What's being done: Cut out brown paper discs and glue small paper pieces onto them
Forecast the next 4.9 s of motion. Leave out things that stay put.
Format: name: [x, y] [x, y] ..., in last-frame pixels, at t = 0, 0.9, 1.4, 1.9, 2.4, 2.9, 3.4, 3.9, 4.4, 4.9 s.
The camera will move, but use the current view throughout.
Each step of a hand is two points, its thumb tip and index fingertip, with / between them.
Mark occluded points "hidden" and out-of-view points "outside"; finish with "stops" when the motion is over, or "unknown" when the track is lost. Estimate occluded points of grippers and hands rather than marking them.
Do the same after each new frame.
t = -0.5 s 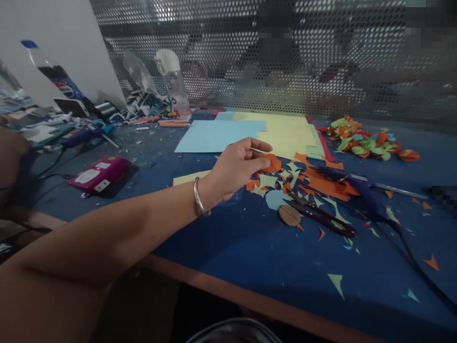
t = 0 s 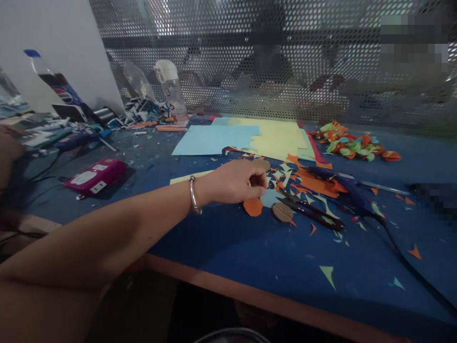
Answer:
brown paper disc: [283, 212] [283, 212] [283, 212] [288, 213] [297, 223] stops
light blue paper disc: [270, 198] [270, 198] [275, 200] [275, 201] [277, 205] [278, 205] [280, 205] [282, 175] [287, 189] [292, 189]
left hand: [264, 196]/[262, 194] [267, 192]/[264, 188] [270, 206]/[272, 198] [278, 211]/[270, 198] [280, 214]/[276, 198] [279, 211]/[272, 199] [282, 212]/[271, 205] [284, 188]/[282, 176] [295, 185]/[292, 195] [295, 187]/[301, 200]

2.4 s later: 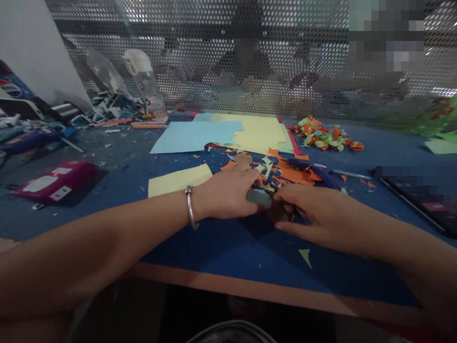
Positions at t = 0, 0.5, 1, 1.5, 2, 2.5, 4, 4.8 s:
light blue paper disc: [259, 198] [259, 198] [261, 198] [261, 168] [266, 181] stops
left hand: [261, 206]/[258, 191] [261, 204]/[254, 192] [263, 205]/[253, 199] [264, 181]/[261, 169] [272, 177]/[271, 186] [273, 178]/[278, 190] [269, 189]/[265, 197] [273, 190]/[265, 195]
right hand: [281, 222]/[282, 218] [276, 208]/[280, 207] [283, 201]/[281, 202] [277, 188]/[274, 181] [282, 184]/[277, 175] [284, 182]/[283, 188] [277, 185]/[280, 190] [278, 188]/[281, 196]

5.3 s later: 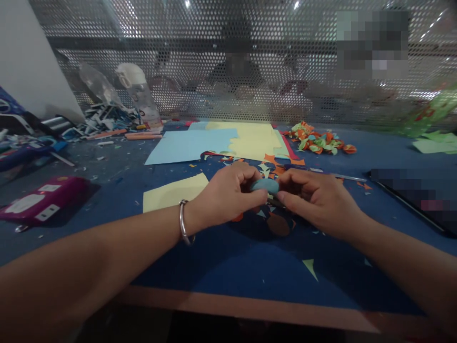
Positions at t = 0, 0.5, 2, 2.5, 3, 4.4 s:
light blue paper disc: [265, 187] [277, 185] [263, 188] [267, 189] [268, 190] [265, 195]
left hand: [265, 194]/[260, 198] [253, 188]/[248, 189] [269, 190]/[262, 182] [277, 202]/[269, 187] [275, 196]/[271, 189] [272, 208]/[270, 189]
right hand: [279, 193]/[279, 198] [285, 190]/[286, 197] [275, 196]/[274, 199] [275, 192]/[277, 195] [272, 192]/[278, 195] [269, 198]/[278, 203]

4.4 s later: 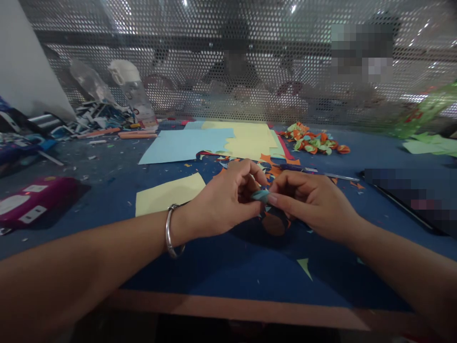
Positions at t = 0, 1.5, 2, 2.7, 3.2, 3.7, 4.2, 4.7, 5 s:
light blue paper disc: [261, 194] [263, 188] [266, 189] [265, 197] [268, 221] stops
orange paper disc: [231, 213] [231, 213] [231, 213] [231, 213] [232, 212] [233, 214] [255, 194] [263, 195] [263, 198]
left hand: [267, 208]/[265, 189] [273, 193]/[258, 192] [277, 195]/[262, 195] [265, 207]/[256, 207] [230, 211]/[230, 206] [237, 214]/[234, 208] [260, 194]/[254, 188] [275, 208]/[271, 203] [268, 204]/[269, 201]
right hand: [264, 198]/[273, 202] [267, 196]/[271, 199] [273, 197]/[277, 204] [269, 193]/[273, 200] [273, 218]/[278, 223] [277, 218]/[282, 223] [272, 205]/[265, 201] [273, 199]/[272, 203] [272, 198]/[273, 201]

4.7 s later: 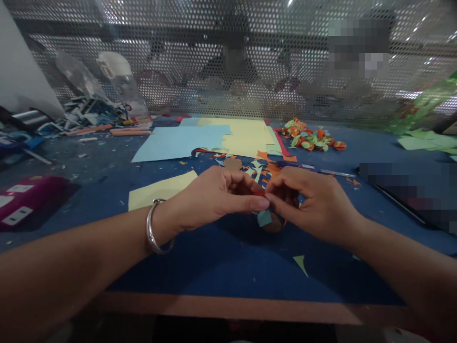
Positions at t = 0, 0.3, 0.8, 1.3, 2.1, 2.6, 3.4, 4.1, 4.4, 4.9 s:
orange paper disc: [258, 192] [258, 196] [260, 195] [260, 199] [258, 197] [261, 195] [247, 184] [254, 191] [257, 191] [261, 194]
left hand: [271, 206]/[267, 200] [264, 202]/[265, 198] [264, 205]/[261, 194] [260, 204]/[257, 207] [245, 205]/[241, 204] [262, 200]/[258, 200] [256, 183]/[250, 180] [262, 192]/[260, 188] [263, 191]/[263, 187] [271, 198]/[265, 193]
right hand: [269, 196]/[268, 200] [268, 196]/[269, 198] [269, 195]/[270, 202] [267, 198]/[269, 206] [269, 203]/[273, 210] [270, 202]/[272, 210] [275, 193]/[274, 199] [267, 199]/[263, 202] [265, 199]/[263, 202] [269, 194]/[266, 196]

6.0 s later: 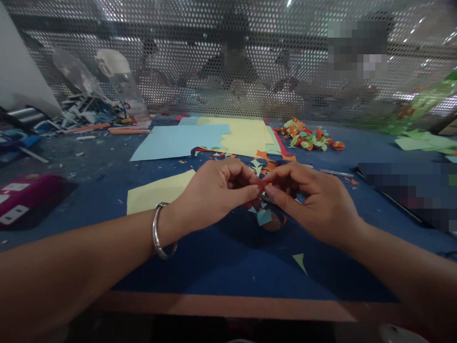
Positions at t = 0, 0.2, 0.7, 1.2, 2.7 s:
left hand: [266, 190]/[259, 189] [267, 189]/[258, 190] [268, 193]/[259, 190] [262, 198]/[256, 183] [269, 218]/[257, 206]
right hand: [269, 191]/[264, 186] [268, 191]/[263, 188] [267, 192]/[265, 190] [265, 193]/[267, 195] [273, 187]/[278, 195]

